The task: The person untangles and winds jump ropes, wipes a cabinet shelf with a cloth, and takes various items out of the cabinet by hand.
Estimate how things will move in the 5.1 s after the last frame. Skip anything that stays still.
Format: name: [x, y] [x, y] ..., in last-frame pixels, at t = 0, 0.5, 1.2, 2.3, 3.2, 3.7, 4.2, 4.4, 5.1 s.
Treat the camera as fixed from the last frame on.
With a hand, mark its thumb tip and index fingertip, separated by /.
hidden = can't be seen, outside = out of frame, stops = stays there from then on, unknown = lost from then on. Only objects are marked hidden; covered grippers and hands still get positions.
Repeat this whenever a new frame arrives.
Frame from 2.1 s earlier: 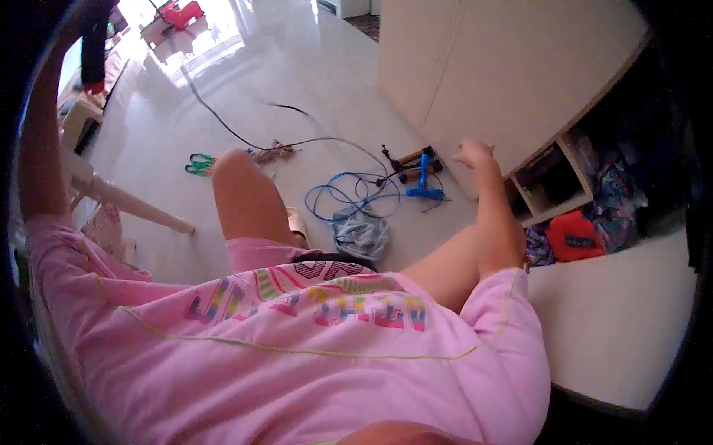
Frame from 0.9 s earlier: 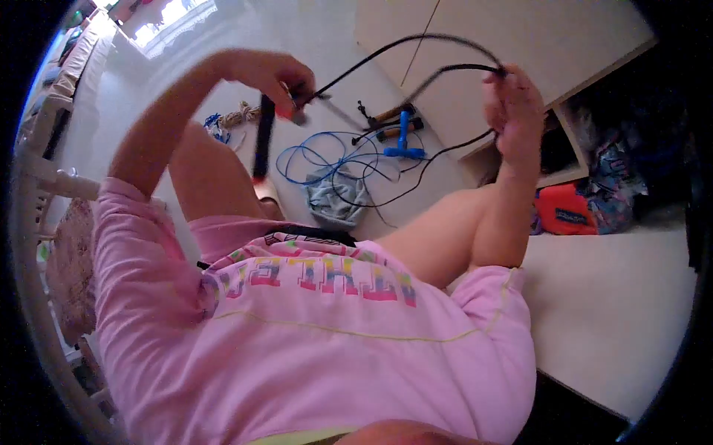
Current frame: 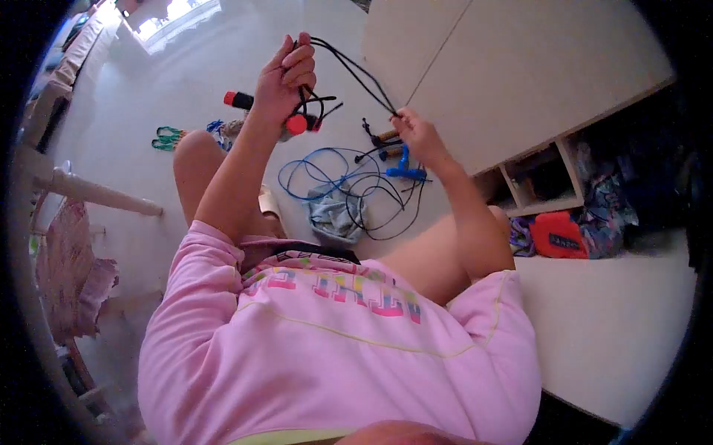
black jump rope with red-tipped handles: [329, 83] [372, 155] [346, 129] [375, 157] [374, 150] [337, 100] [355, 161] [363, 167] [373, 196]
left hand: [290, 41]/[306, 41] [382, 133]/[385, 164] [379, 125]/[377, 128] [381, 130]/[392, 152] [378, 132]/[392, 164] [367, 107]/[365, 81] [386, 143]/[376, 166] [375, 186]/[370, 191] [367, 204]/[355, 202]
right hand: [393, 121]/[397, 123] [387, 144]/[396, 140] [364, 182]/[369, 173] [392, 136]/[404, 136] [397, 130]/[407, 128] [366, 169]/[368, 164] [396, 171]/[387, 165] [425, 158]/[422, 149] [418, 188]/[394, 156]

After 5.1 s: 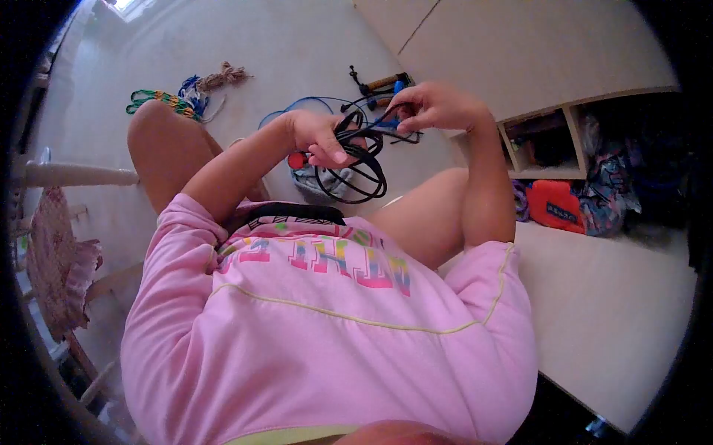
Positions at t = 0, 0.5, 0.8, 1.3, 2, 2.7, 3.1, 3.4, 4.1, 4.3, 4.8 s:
black jump rope with red-tipped handles: [354, 150] [361, 161] [362, 119] [357, 75] [321, 72] [200, 114] [189, 142] [178, 146] stops
left hand: [346, 161]/[333, 157] [353, 166]/[325, 155] [333, 102]/[319, 112] [350, 61]/[354, 74] [323, 56]/[316, 56] [194, 99]/[195, 106] [169, 118]/[170, 121] [137, 101]/[142, 98] [249, 181]/[254, 172] [214, 109]/[221, 105] [336, 28]/[334, 35]
right hand: [408, 142]/[380, 105] [388, 84]/[383, 83] [342, 120]/[328, 108] [368, 77]/[363, 79] [366, 102]/[363, 80] [388, 131]/[381, 109] [393, 136]/[386, 117] [388, 138]/[379, 118] [400, 180]/[398, 163] [409, 188]/[410, 177] [378, 126]/[380, 113]

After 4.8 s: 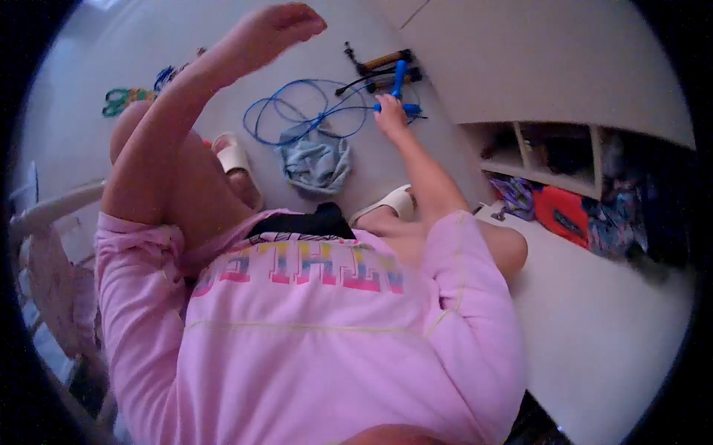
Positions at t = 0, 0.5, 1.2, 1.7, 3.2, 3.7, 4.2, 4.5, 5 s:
blue jump rope with counter handle: [323, 111] [282, 87] [399, 136] [233, 42] [342, 90] [345, 98] [345, 100] [344, 100] [333, 94]
left hand: [323, 22]/[321, 29] [270, 42]/[267, 35] [385, 171]/[396, 132] [373, 74]/[358, 56] [355, 112]/[374, 117] [354, 127]/[371, 123] [353, 114]/[359, 125] [353, 110]/[359, 123] [356, 119]/[348, 126]
right hand: [374, 113]/[377, 97] [337, 110]/[342, 113] outside [415, 19]/[404, 37] [380, 56]/[341, 52] [377, 69]/[336, 57] [372, 69]/[330, 57] [369, 66]/[329, 56] [366, 68]/[342, 76]

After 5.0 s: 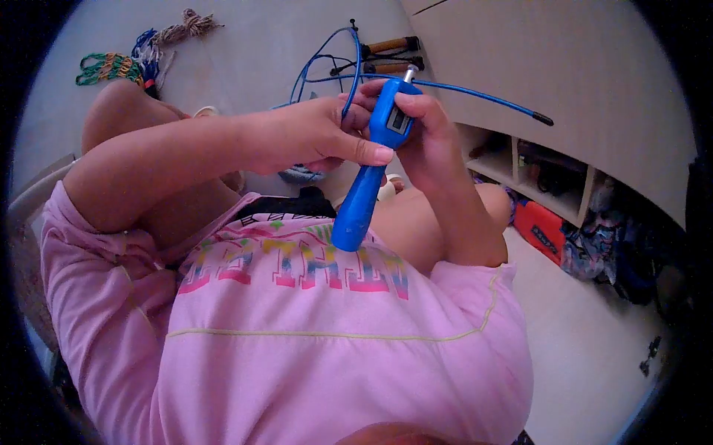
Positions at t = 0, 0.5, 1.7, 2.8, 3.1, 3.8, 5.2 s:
blue jump rope with counter handle: [379, 133] [383, 134] [381, 133] [387, 95] [339, 116] [469, 3] [540, 112]
left hand: [392, 158]/[377, 156] [392, 159]/[383, 159] [390, 156]/[384, 146] [377, 9]/[397, 43] outside outside [352, 77]/[324, 77]
right hand: [408, 93]/[370, 86] [433, 82]/[372, 82] [404, 97]/[375, 81] [455, 72]/[440, 62] [348, 103]/[347, 94] [631, 182]/[622, 171] [633, 211]/[628, 198]

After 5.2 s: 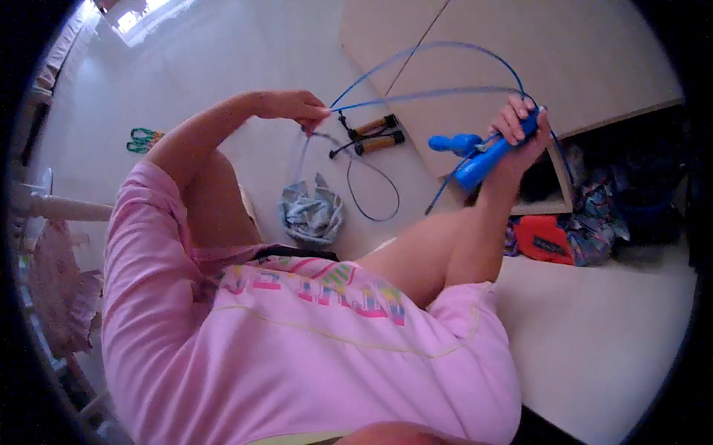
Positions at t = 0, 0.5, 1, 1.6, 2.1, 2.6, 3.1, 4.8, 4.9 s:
blue jump rope with counter handle: [429, 95] [321, 103] [268, 137] [303, 134] [305, 150] [363, 116] [329, 138] hidden hidden
left hand: [328, 121]/[314, 126] [234, 50]/[240, 52] [213, 36]/[216, 50] [272, 21]/[280, 36] [316, 46]/[327, 54] [149, 54]/[151, 52] [102, 106]/[105, 99] unknown
right hand: [548, 116]/[533, 109] [486, 124]/[482, 128] [389, 193]/[395, 197] [351, 94]/[327, 105] [305, 134]/[308, 122] [525, 125]/[520, 127] [576, 148]/[570, 145] unknown

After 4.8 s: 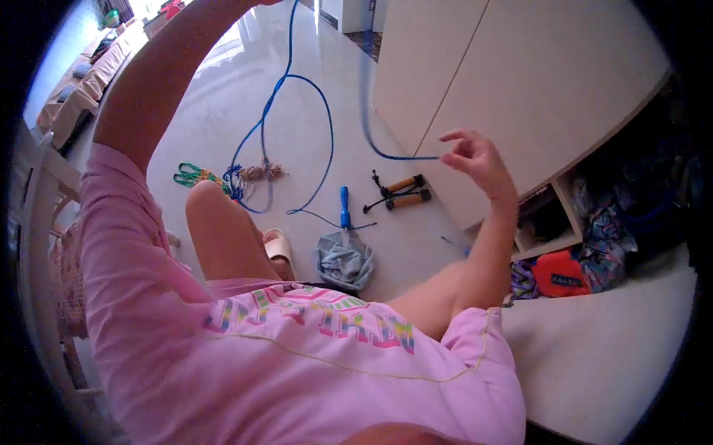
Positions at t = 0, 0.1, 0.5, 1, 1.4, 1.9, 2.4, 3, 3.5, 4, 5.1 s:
blue jump rope with counter handle: hidden hidden [388, 130] [410, 154] [385, 122] [440, 192] [360, 205] [404, 172] [488, 178] [430, 129] [398, 185]

